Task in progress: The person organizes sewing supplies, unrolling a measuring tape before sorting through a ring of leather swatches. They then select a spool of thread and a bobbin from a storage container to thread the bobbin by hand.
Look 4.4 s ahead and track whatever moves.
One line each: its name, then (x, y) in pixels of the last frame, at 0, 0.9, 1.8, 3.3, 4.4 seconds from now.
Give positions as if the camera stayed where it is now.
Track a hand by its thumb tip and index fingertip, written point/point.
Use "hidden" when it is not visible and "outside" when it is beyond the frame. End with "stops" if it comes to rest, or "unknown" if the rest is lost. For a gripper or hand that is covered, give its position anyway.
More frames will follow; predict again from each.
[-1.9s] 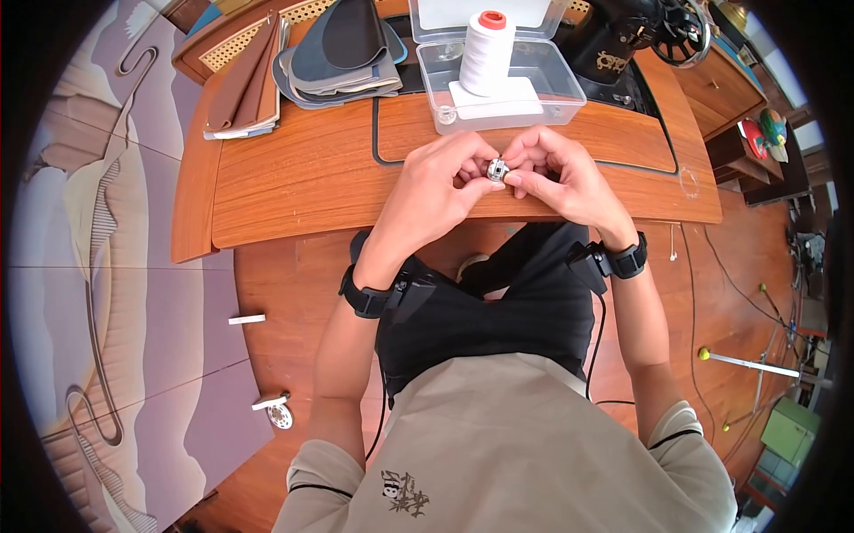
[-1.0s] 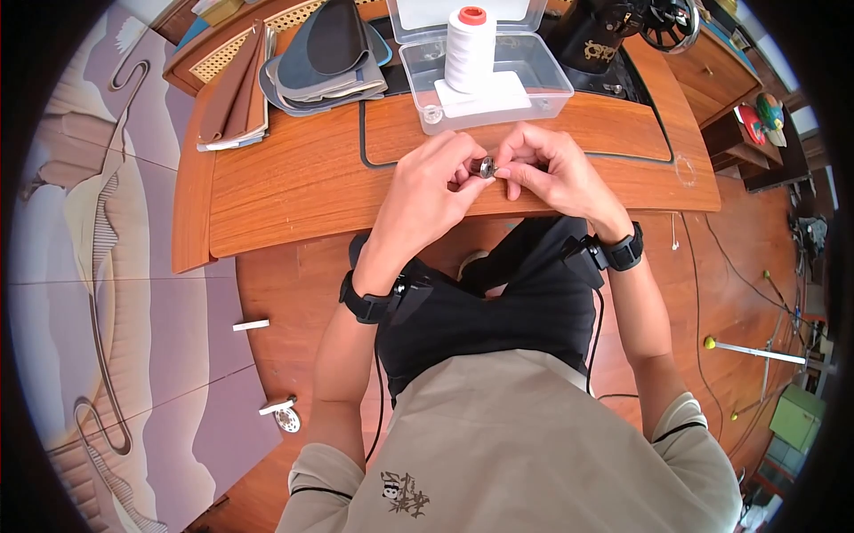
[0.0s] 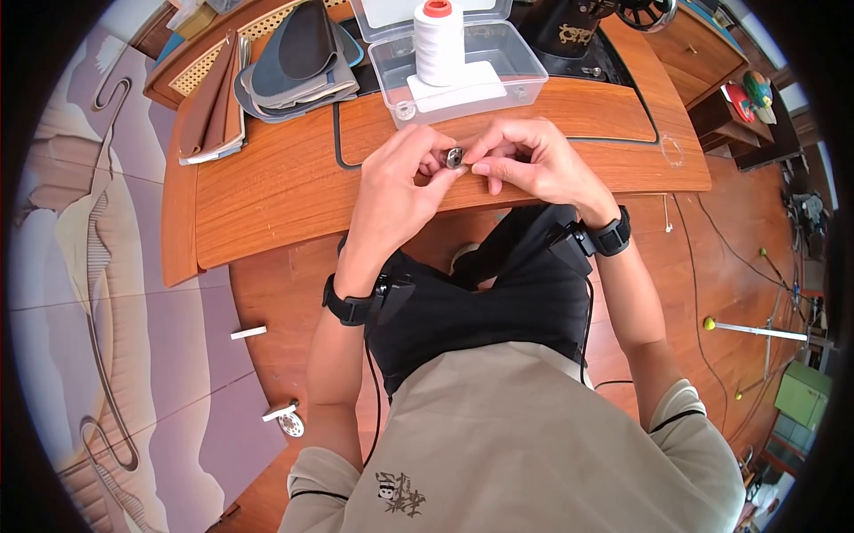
small metal bobbin: (452, 157) (437, 143) (460, 156) (470, 136) hidden
left hand: (457, 169)/(450, 147) (429, 153)/(436, 129) (451, 165)/(456, 136) (468, 143)/(459, 100) (384, 119)/(397, 108)
right hand: (478, 166)/(471, 165) (476, 176)/(449, 156) (480, 168)/(484, 153) (499, 151)/(508, 129) (519, 72)/(513, 71)

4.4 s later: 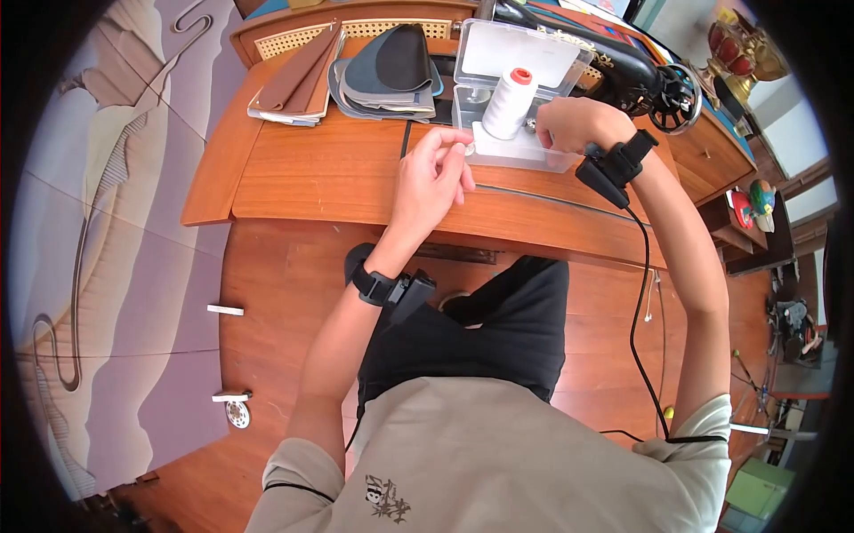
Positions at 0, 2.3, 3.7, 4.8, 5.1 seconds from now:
right hand: (563, 145)/(557, 143) (499, 138)/(492, 133) (479, 134)/(479, 142) (499, 131)/(487, 129) (542, 88)/(536, 92)

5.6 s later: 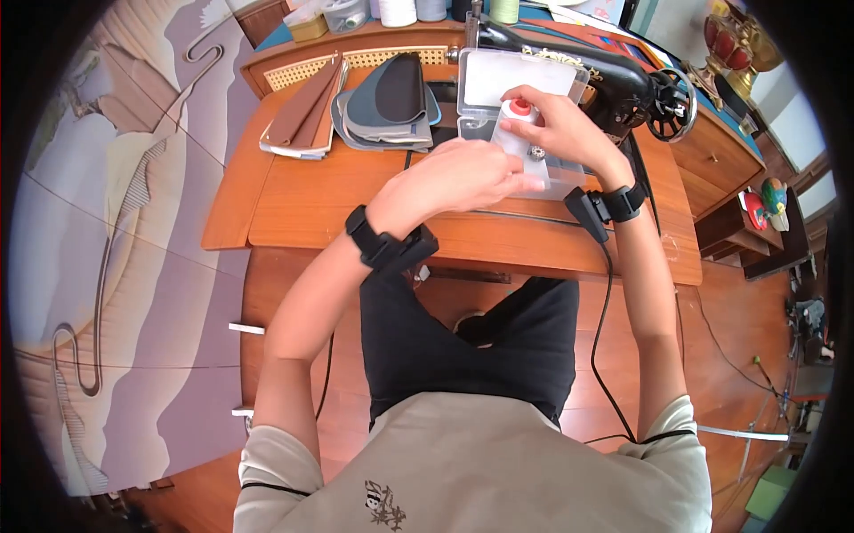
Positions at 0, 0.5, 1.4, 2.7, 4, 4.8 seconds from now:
white thread spool with red core: (514, 129) (533, 123) (566, 74) (525, 72) (523, 86) (523, 87)
left hand: (533, 179)/(510, 175) (553, 178)/(510, 185) (526, 138)/(528, 135) (505, 60)/(500, 60) (522, 93)/(508, 62) (515, 81)/(500, 67)
right hand: (506, 123)/(510, 102) (533, 114)/(538, 98) (607, 81)/(592, 70) (540, 108)/(557, 68) (554, 99)/(557, 90) (578, 86)/(576, 88)

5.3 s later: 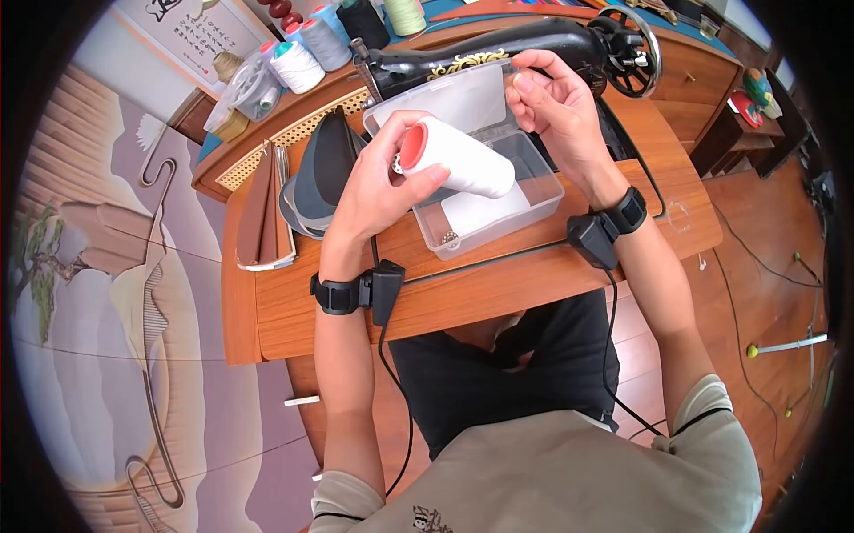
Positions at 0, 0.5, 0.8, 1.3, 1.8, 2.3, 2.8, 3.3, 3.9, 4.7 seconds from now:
white thread spool with red core: (456, 157) (476, 200) (477, 200) (434, 144) (432, 141) (462, 138) (489, 177) (504, 206) stops
small metal bobbin: (399, 165) hidden hidden hidden hidden hidden hidden hidden (387, 130) (427, 125)
left hand: (443, 167)/(432, 126) (462, 231)/(487, 175) (455, 234)/(487, 183) (386, 158)/(394, 105) (369, 139)/(393, 108) (411, 144)/(413, 119) (470, 217)/(448, 172) (465, 206)/(459, 190) (384, 131)/(397, 118) (425, 132)/(431, 112)
right hand: (522, 83)/(510, 65) (521, 87)/(506, 69) (517, 92)/(502, 84) (495, 160)/(476, 157) (531, 83)/(512, 102) (568, 72)/(547, 89) (526, 97)/(520, 121) (505, 121)/(508, 147) (437, 80)/(464, 107) (425, 97)/(431, 96)

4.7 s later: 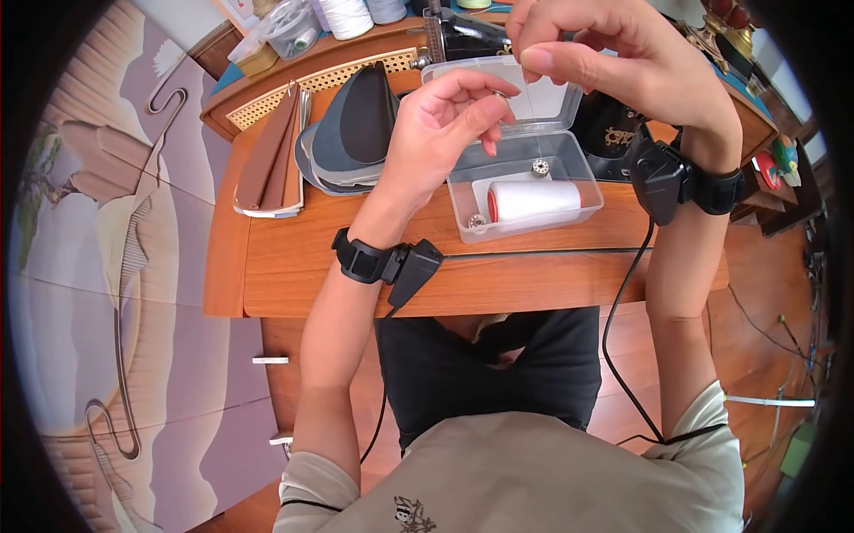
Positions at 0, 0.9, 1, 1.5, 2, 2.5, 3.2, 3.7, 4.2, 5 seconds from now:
small metal bobbin: (500, 97) (498, 87) (497, 85) (501, 88) (492, 81) (468, 70) (459, 62) (471, 66) (448, 55) (484, 70)
left hand: (500, 103)/(506, 85) (497, 101)/(486, 73) (497, 103)/(486, 72) (497, 105)/(487, 72) (486, 100)/(477, 63) (472, 87)/(456, 52) (462, 75)/(444, 50) (475, 88)/(455, 54) (452, 71)/(430, 48) (484, 93)/(471, 60)
right hand: (536, 65)/(534, 67) (511, 57)/(500, 48) (509, 60)/(497, 50) (491, 53)/(479, 42) (479, 41)/(481, 40) (484, 37)/(489, 30) (481, 67)/(486, 55) (484, 46)/(485, 36) (471, 61)/(479, 52) (489, 46)/(488, 36)

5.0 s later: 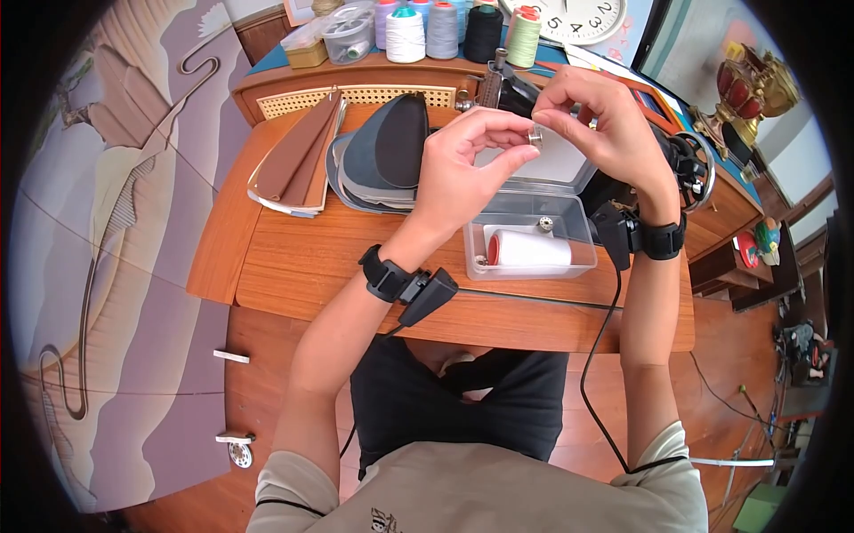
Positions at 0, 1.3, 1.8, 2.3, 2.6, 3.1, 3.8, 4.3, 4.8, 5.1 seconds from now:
small metal bobbin: (535, 135) (506, 117) (532, 134) (523, 124) (516, 120) (516, 121) (516, 135) (528, 145) (548, 176) (543, 172)
left hand: (529, 154)/(527, 123) (510, 131)/(499, 110) (525, 153)/(526, 120) (522, 145)/(512, 110) (518, 141)/(507, 108) (513, 139)/(503, 108) (499, 133)/(504, 116) (513, 141)/(528, 128) (538, 175)/(546, 165) (534, 171)/(536, 158)
right hand: (545, 116)/(546, 107) (526, 119)/(531, 110) (541, 116)/(543, 109) (535, 123)/(539, 115) (533, 134)/(537, 131) (530, 180)/(531, 183) (548, 180)/(549, 188) (554, 169)/(557, 181) (560, 156)/(564, 169) (559, 156)/(564, 164)

